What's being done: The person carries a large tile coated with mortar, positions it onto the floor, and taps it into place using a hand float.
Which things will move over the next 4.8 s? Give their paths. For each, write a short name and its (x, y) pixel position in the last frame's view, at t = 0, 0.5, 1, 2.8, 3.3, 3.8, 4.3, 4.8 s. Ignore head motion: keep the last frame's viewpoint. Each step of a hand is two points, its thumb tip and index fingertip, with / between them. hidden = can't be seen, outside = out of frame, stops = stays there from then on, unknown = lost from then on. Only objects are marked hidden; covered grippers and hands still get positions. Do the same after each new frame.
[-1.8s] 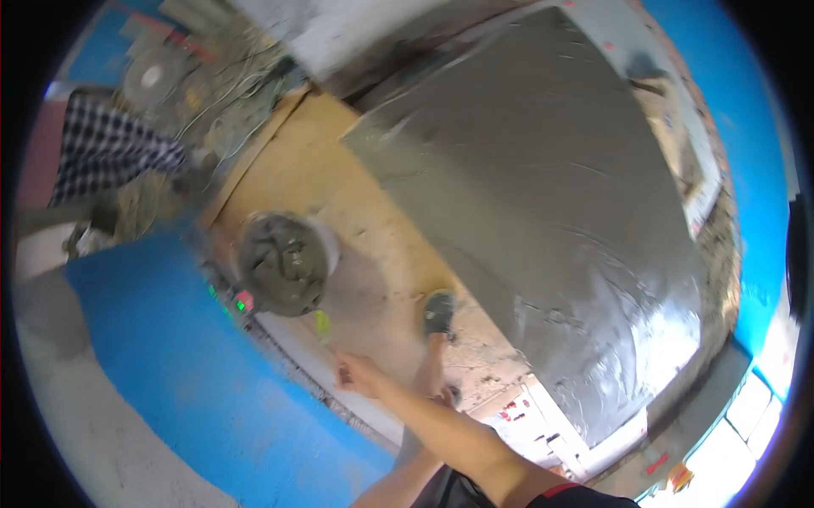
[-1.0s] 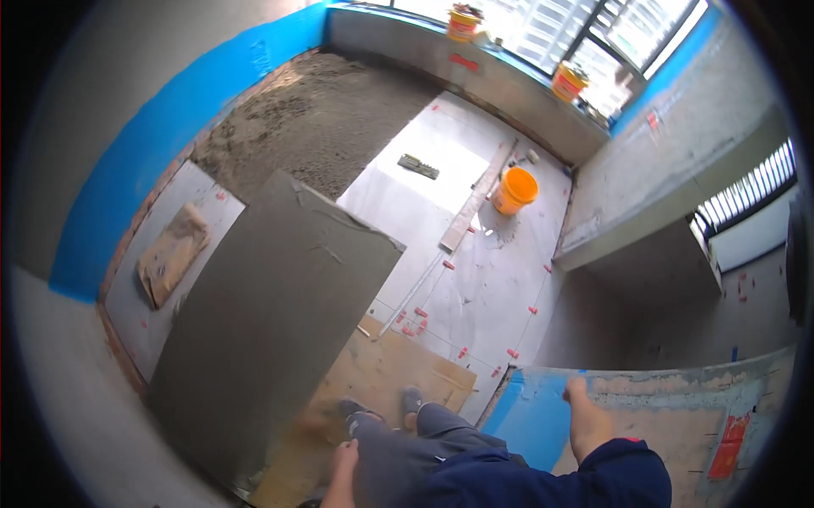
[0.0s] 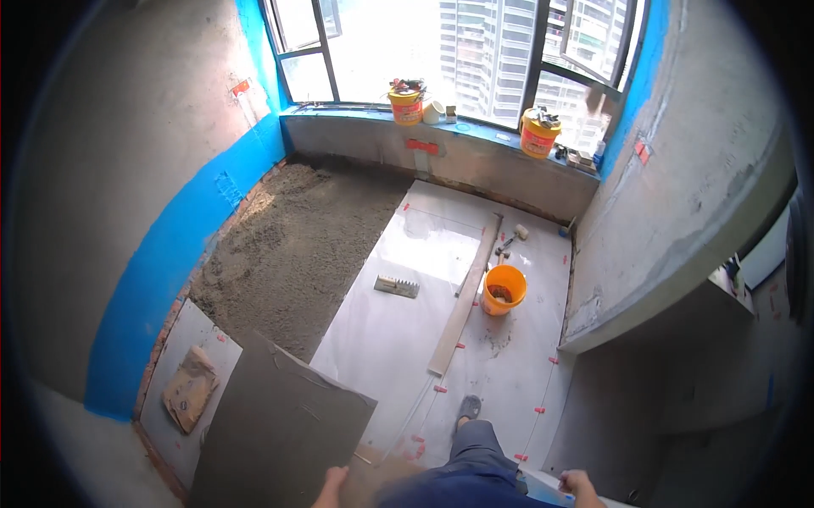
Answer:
large grey floor tile: (280, 432) (280, 432) (280, 432) (280, 447) (290, 439) (296, 440) (292, 443) (300, 443)
left hand: (351, 472)/(343, 477) (389, 454)/(390, 452) (375, 409)/(381, 413) (385, 418)/(391, 408) (402, 392)/(413, 387) (405, 393)/(409, 383) (407, 393)/(413, 382) (420, 391)/(425, 379)
right hand: (560, 475)/(559, 480) (490, 259)/(490, 266) (441, 281)/(443, 279) (253, 333)/(260, 328) (265, 311)/(276, 307) stops

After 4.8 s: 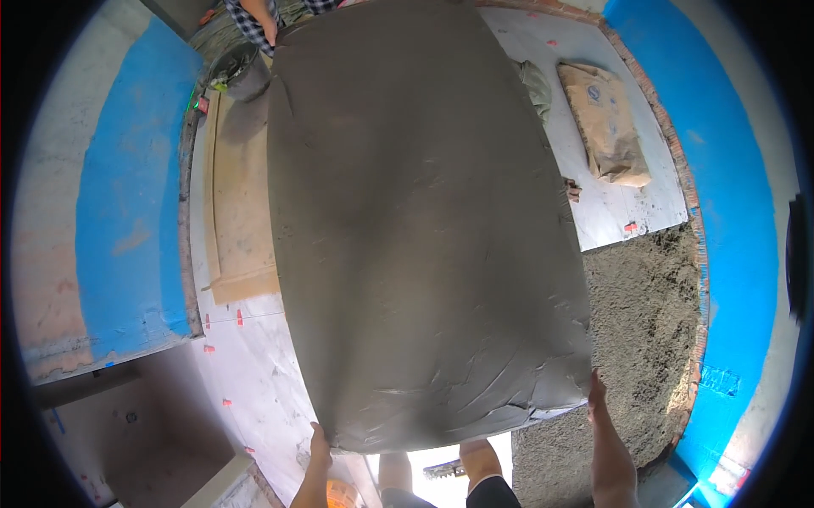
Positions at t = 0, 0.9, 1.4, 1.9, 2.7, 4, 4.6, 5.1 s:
large grey floor tile: (417, 216) (337, 237) (326, 241) (316, 250) (257, 256) outside hidden hidden
left hand: (313, 420)/(327, 424) (262, 419)/(279, 421) (265, 422)/(282, 426) (243, 438)/(259, 439) (177, 493)/(198, 495) unknown
right hand: (596, 369)/(586, 376) (543, 401)/(532, 404) (544, 398)/(532, 400) (524, 394)/(512, 397) (483, 404)/(477, 408) (514, 500)/(504, 495) outside outside

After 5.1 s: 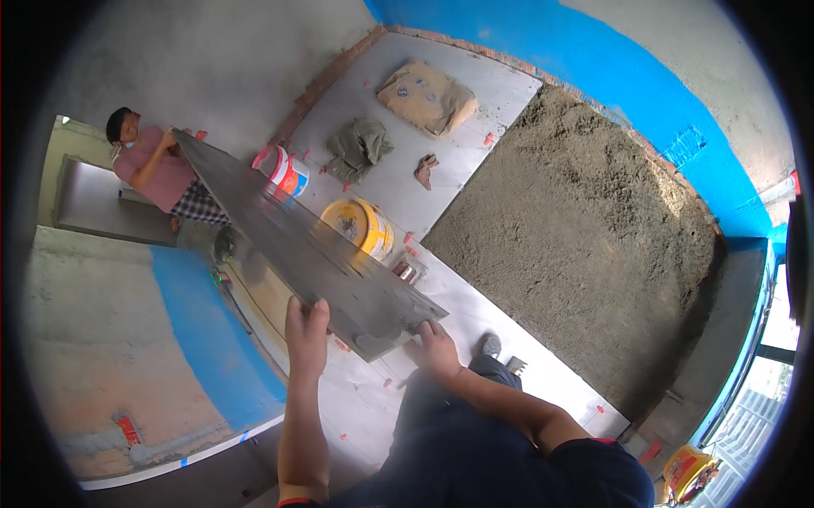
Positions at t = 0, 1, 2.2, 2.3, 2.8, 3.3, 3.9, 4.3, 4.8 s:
large grey floor tile: (303, 248) (317, 256) (326, 286) (337, 268) (388, 194) (392, 173) (374, 209) (366, 270) (359, 306)
left hand: (321, 301)/(319, 297) (330, 323)/(339, 317) (444, 325)/(452, 324) (450, 318)/(458, 316) (456, 312)/(461, 308) (464, 306)/(467, 301) (449, 351)/(446, 347) (406, 406)/(409, 404) (391, 436)/(393, 436)
right hand: (410, 341)/(416, 329) (411, 340)/(420, 329) (434, 338)/(436, 324) (433, 330)/(435, 323) (452, 292)/(459, 285) (478, 252)/(485, 251) (483, 280)/(486, 284) (457, 339)/(462, 347) (440, 393)/(444, 397)

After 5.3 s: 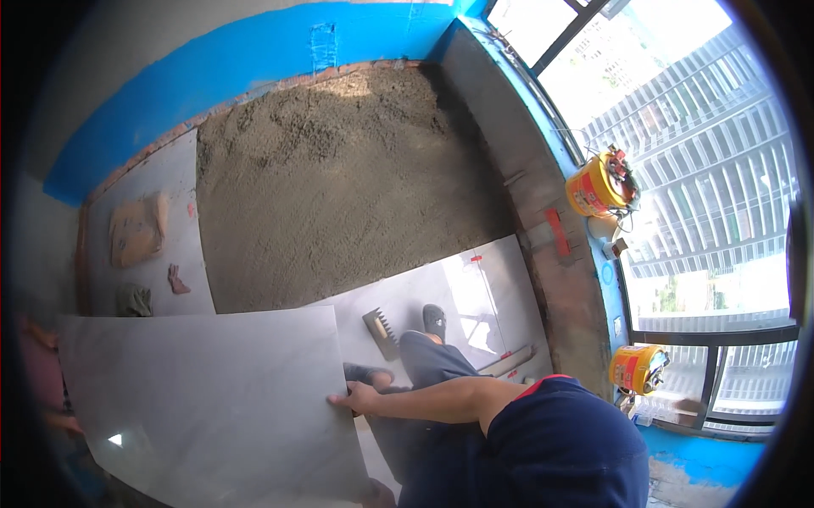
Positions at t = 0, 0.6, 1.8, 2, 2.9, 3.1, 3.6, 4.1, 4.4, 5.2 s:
large grey floor tile: (210, 406) (269, 333) (343, 224) (356, 196) (382, 209) (390, 217) (418, 222) (417, 219) (398, 232) (413, 225)
left hand: (369, 476)/(372, 480) (426, 411)/(419, 417) (466, 317)/(465, 314) (470, 278)/(470, 272) (466, 217)/(466, 212) (467, 206)/(466, 208) (469, 203)/(467, 206) (471, 203)/(469, 206) (473, 209)/(470, 211) (469, 211)/(467, 213)
right hand: (328, 398)/(340, 397) (400, 325)/(399, 324) (461, 192)/(462, 203) (455, 163)/(456, 175) (440, 143)/(443, 150) (436, 146)/(439, 153) (440, 141)/(441, 148) (443, 140)/(445, 146) (446, 147)/(445, 153) (443, 149)/(445, 155)

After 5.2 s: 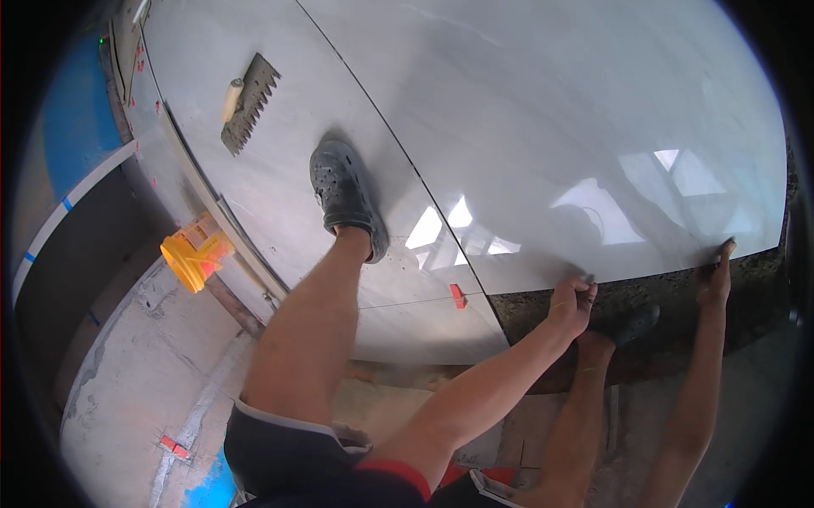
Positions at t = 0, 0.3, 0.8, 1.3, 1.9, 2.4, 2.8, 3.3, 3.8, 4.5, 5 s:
large grey floor tile: (560, 121) (563, 129) (564, 131) (568, 124) (539, 14) (541, 8) outside stops
left hand: (584, 283)/(580, 276) (582, 282)/(578, 275) (579, 276)/(580, 273) (566, 289)/(559, 297) (515, 224)/(457, 205) (513, 227)/(456, 204) (457, 198)/(436, 194) (221, 200)/(227, 216) (219, 388)/(218, 397) (96, 299)/(98, 307) (78, 155)/(83, 151)
right hand: (731, 243)/(714, 238) (732, 242)/(714, 238) (731, 240)/(713, 241) (730, 240)/(710, 242) (724, 242)/(704, 233) (717, 247)/(704, 249) (694, 348)/(686, 354) outside (315, 426)/(369, 441) (203, 354)/(251, 374) (123, 261)/(137, 263)

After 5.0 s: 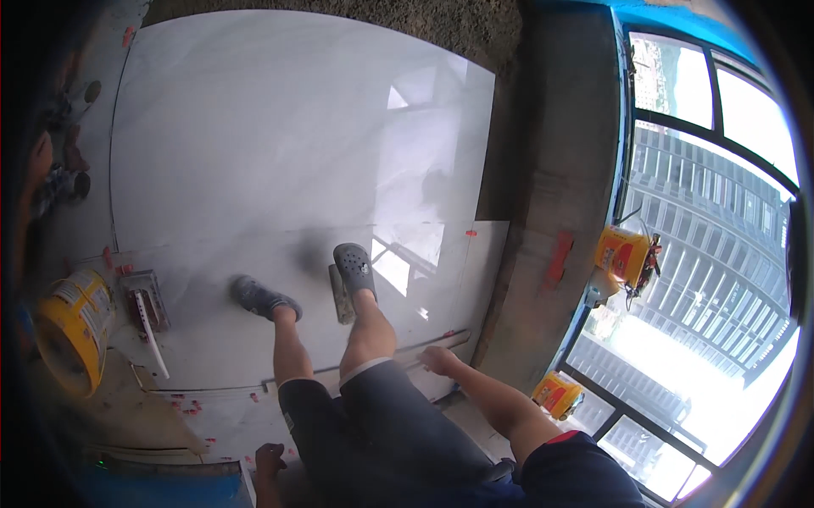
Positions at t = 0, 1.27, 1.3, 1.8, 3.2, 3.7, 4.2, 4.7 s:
rectangular hand float with white handle: (144, 305) (149, 308) (150, 308) (234, 189) (253, 85) (224, 85) (249, 82) (273, 104)
left hand: (287, 452)/(282, 450) (166, 342)/(163, 345) (172, 339)/(170, 342) (237, 245)/(229, 239) (134, 154)/(113, 167) (135, 156)/(113, 168) (131, 157)/(111, 168) (218, 164)/(198, 151)
right hand: (419, 362)/(420, 358) (310, 190)/(311, 188) (310, 192)/(312, 189) (278, 230)/(276, 229) (252, 96)/(253, 117) (224, 95)/(226, 117) (251, 93)/(253, 116) (280, 121)/(287, 141)

